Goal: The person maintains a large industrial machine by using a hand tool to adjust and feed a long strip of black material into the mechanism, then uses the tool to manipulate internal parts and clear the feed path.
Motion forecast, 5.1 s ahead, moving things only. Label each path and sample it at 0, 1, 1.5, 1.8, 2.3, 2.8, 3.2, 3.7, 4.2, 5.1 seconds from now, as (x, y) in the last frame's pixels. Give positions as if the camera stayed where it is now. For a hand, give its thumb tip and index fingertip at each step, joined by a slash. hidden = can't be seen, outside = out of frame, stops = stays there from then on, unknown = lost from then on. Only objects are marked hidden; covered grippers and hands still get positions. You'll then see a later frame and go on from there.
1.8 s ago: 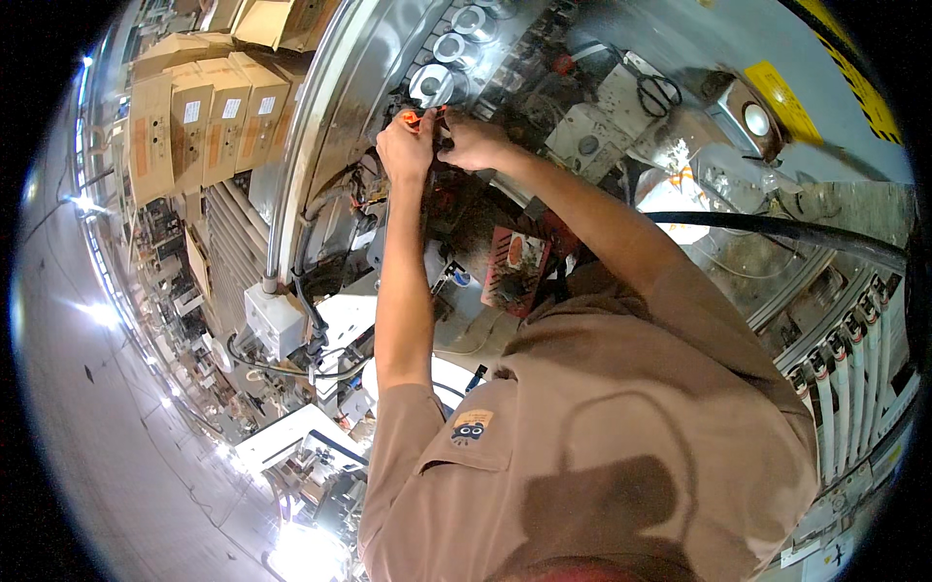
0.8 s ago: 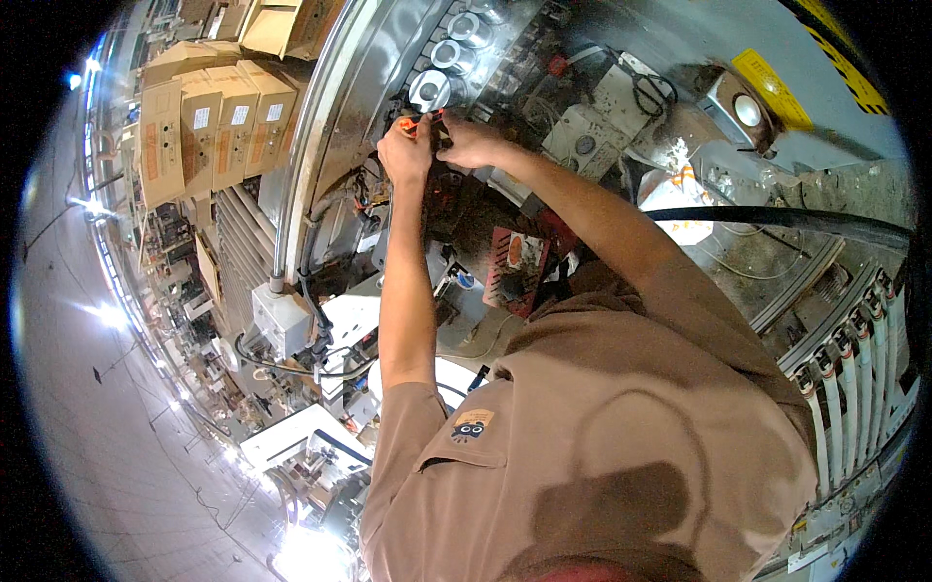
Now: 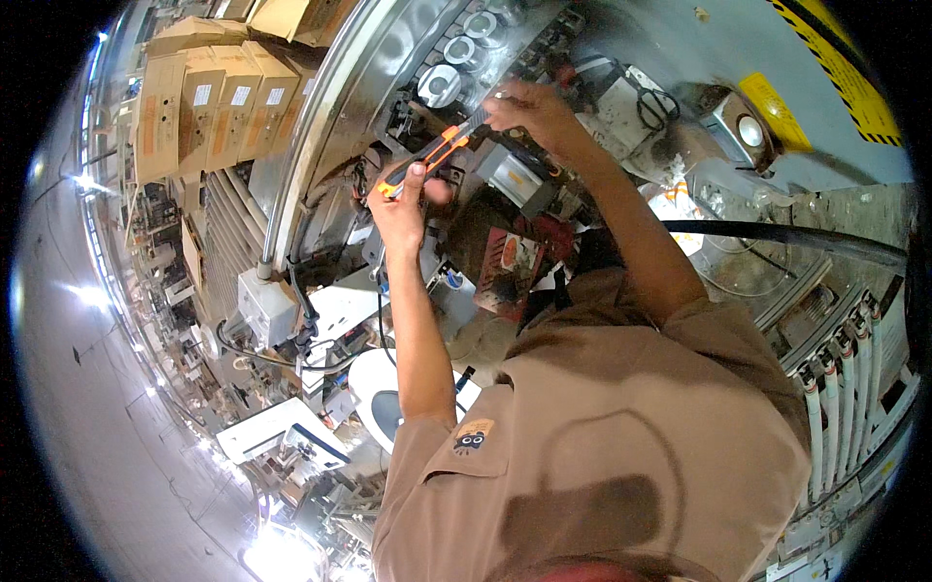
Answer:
orange and black utility knife: (433, 154) (475, 212) (481, 224) (491, 222) (446, 174) (425, 115) (420, 117) (421, 116) (421, 117) (410, 123)
left hand: (418, 162)/(424, 167) (463, 220)/(461, 213) (470, 231)/(472, 225) (482, 229)/(482, 222) (444, 176)/(447, 192) (441, 111)/(423, 122) (436, 112)/(420, 124) (440, 109)/(421, 122) (438, 110)/(421, 124) (394, 127)/(398, 135)
right hand: (488, 106)/(481, 109) (566, 142)/(562, 151) (592, 218)/(585, 185) (575, 193)/(562, 196) (636, 111)/(618, 100) (439, 162)/(460, 108) (440, 172)/(456, 110) (441, 172)/(455, 110) (443, 173)/(456, 108) (475, 83)/(464, 71)

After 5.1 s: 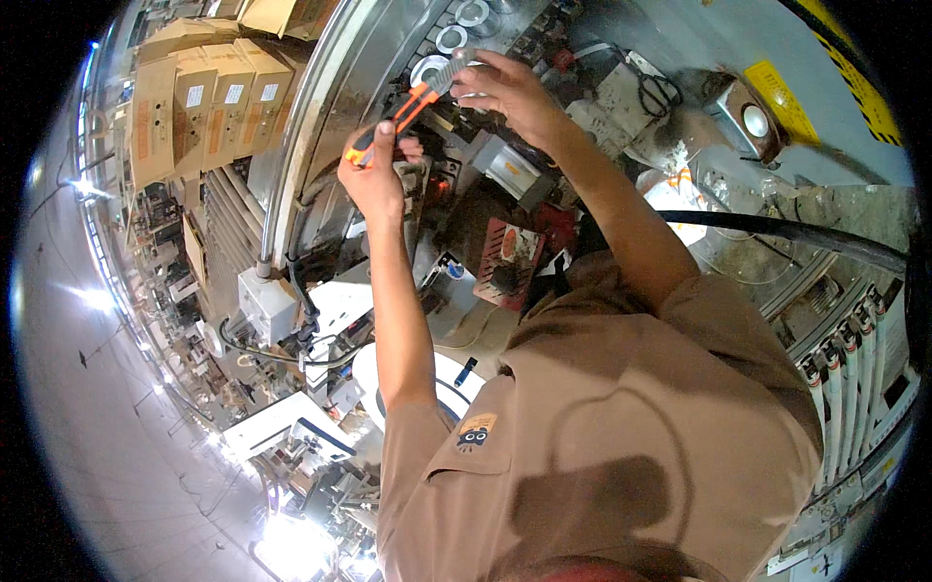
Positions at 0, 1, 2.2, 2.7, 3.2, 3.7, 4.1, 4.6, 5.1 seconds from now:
orange and black utility knife: (402, 115) (420, 107) (421, 111) (430, 119) (448, 133) (419, 135) (421, 107) (419, 109) (426, 113)
left hand: (385, 120)/(391, 128) (432, 103)/(414, 113) (433, 104)/(417, 118) (439, 107)/(426, 126) (437, 139)/(440, 147) (420, 132)/(403, 151) (431, 101)/(412, 101) (429, 100)/(410, 105) (436, 102)/(417, 112)
right hand: (468, 72)/(457, 60) (626, 251)/(628, 231) (461, 160)/(464, 109) (460, 131)/(472, 103) (492, 85)/(481, 85) (574, 76)/(558, 82) (472, 155)/(482, 111) (476, 156)/(484, 120) (477, 155)/(485, 120)

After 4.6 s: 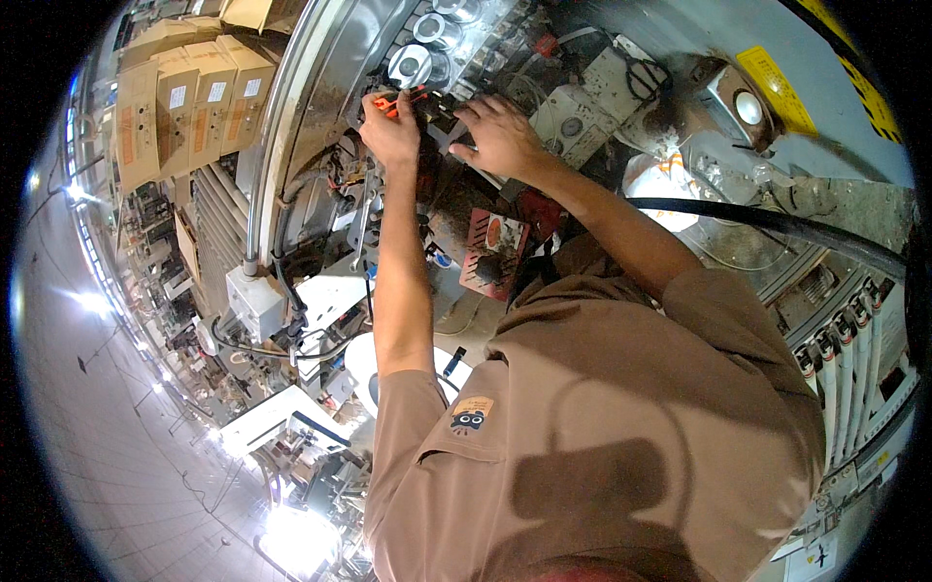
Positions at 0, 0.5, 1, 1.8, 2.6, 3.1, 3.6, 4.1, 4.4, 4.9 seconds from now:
orange and black utility knife: (396, 102) (403, 105) (407, 106) (409, 107) (410, 102) (426, 126) (406, 125) (390, 97) (391, 96) (390, 86)
left hand: (406, 92)/(386, 98) (412, 94)/(394, 105) (415, 97)/(392, 104) (422, 94)/(389, 103) (420, 87)/(393, 96) (414, 126)/(397, 136) (395, 128)/(377, 137) (406, 87)/(382, 92) (407, 86)/(382, 92) (401, 73)/(378, 86)
right hand: (456, 147)/(463, 110) (457, 146)/(464, 110) (456, 148)/(464, 112) (456, 147)/(463, 111) (455, 151)/(463, 117) (467, 101)/(468, 92) (549, 67)/(531, 64) (468, 137)/(473, 96) (468, 136)/(474, 102) (466, 139)/(474, 106)

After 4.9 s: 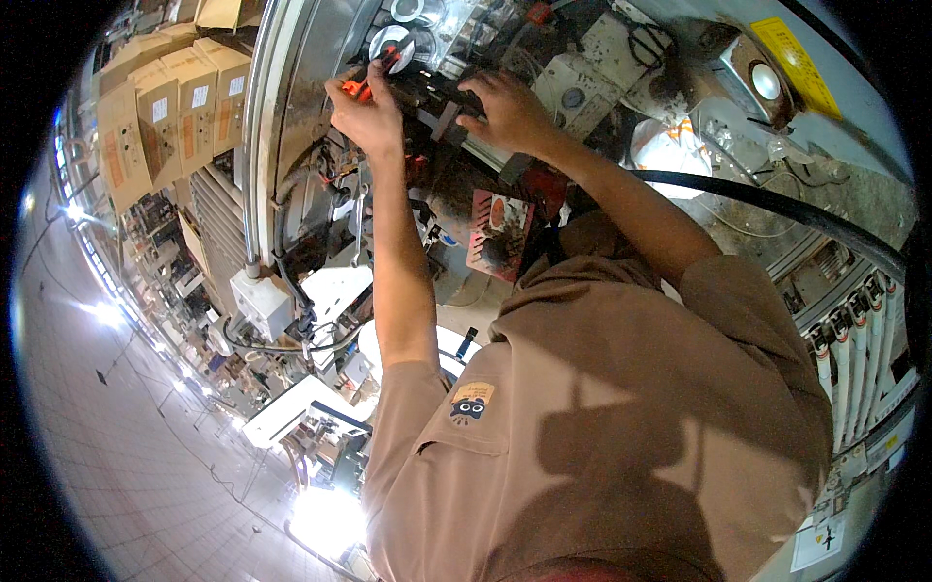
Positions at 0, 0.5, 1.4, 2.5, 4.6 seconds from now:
orange and black utility knife: (370, 76) (380, 81) (377, 89) (441, 187) (388, 22)
left hand: (380, 61)/(358, 77) (393, 69)/(371, 79) (390, 74)/(368, 86) (427, 189)/(412, 194) (395, 23)/(382, 19)
right hand: (459, 122)/(464, 86) (463, 120)/(465, 88) (460, 122)/(466, 89) (471, 136)/(469, 128) (448, 44)/(443, 6)

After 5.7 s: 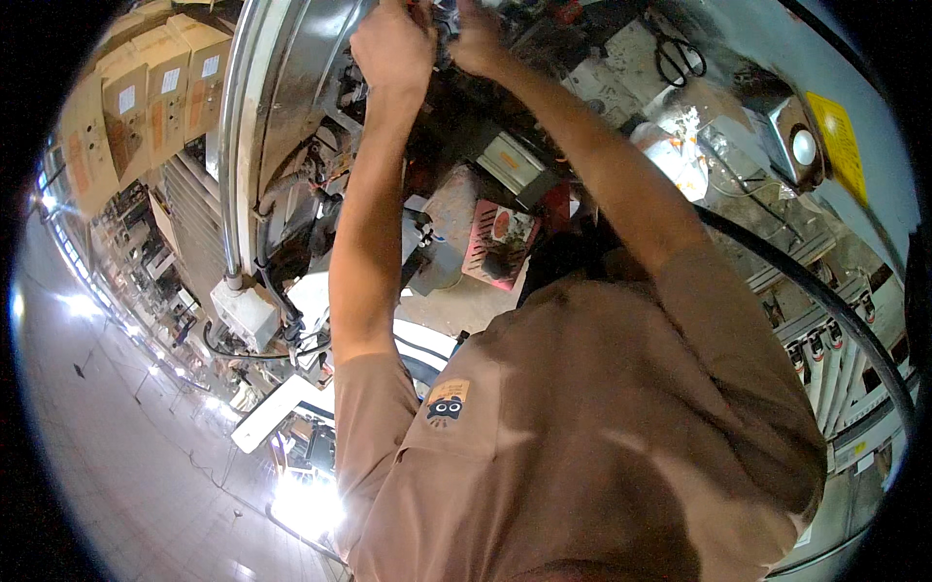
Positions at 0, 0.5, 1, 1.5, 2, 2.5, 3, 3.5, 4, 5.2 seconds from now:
orange and black utility knife: (412, 6) (387, 16) (392, 10) (401, 1) (390, 11) (401, 73) (341, 57) (383, 18) (396, 7) outside
left hand: (422, 5)/(403, 4) (400, 25)/(382, 24) (404, 17)/(389, 18) (426, 5)/(397, 7) (409, 14)/(384, 14) (398, 73)/(377, 69) (339, 55)/(308, 57) (401, 19)/(375, 16) (418, 7)/(389, 12) outside
right hand: (453, 24)/outside (445, 81)/(429, 37) (451, 39)/outside (440, 37)/outside (480, 53)/(471, 12) (470, 68)/(470, 55) (641, 182)/(648, 181) (625, 212)/(623, 183) (429, 47)/(432, 7) (478, 1)/outside

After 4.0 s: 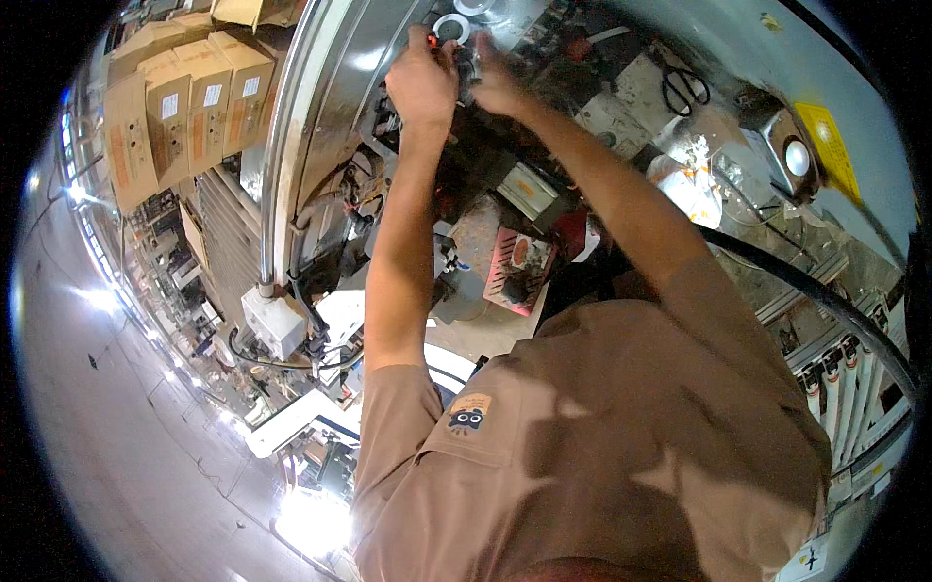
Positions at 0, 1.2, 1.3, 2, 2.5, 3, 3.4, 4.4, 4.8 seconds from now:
orange and black utility knife: (434, 41) (443, 11) (467, 2) (457, 9) (464, 6) (462, 7) (464, 5) (438, 21) (439, 22)
left hand: (453, 42)/(427, 44) (457, 17)/(441, 17) (479, 9)/(462, 6) (471, 16)/(450, 13) (478, 12)/(459, 6) (476, 13)/(456, 7) (473, 12)/(458, 10) (452, 24)/(433, 20) (466, 22)/(438, 17)
right hand: (462, 79)/(465, 42) (506, 38)/(506, 5) (509, 28)/outside (511, 34)/(518, 1) (479, 40)/outside (512, 46)/(520, 4) (503, 33)/outside (492, 42)/outside (530, 19)/outside

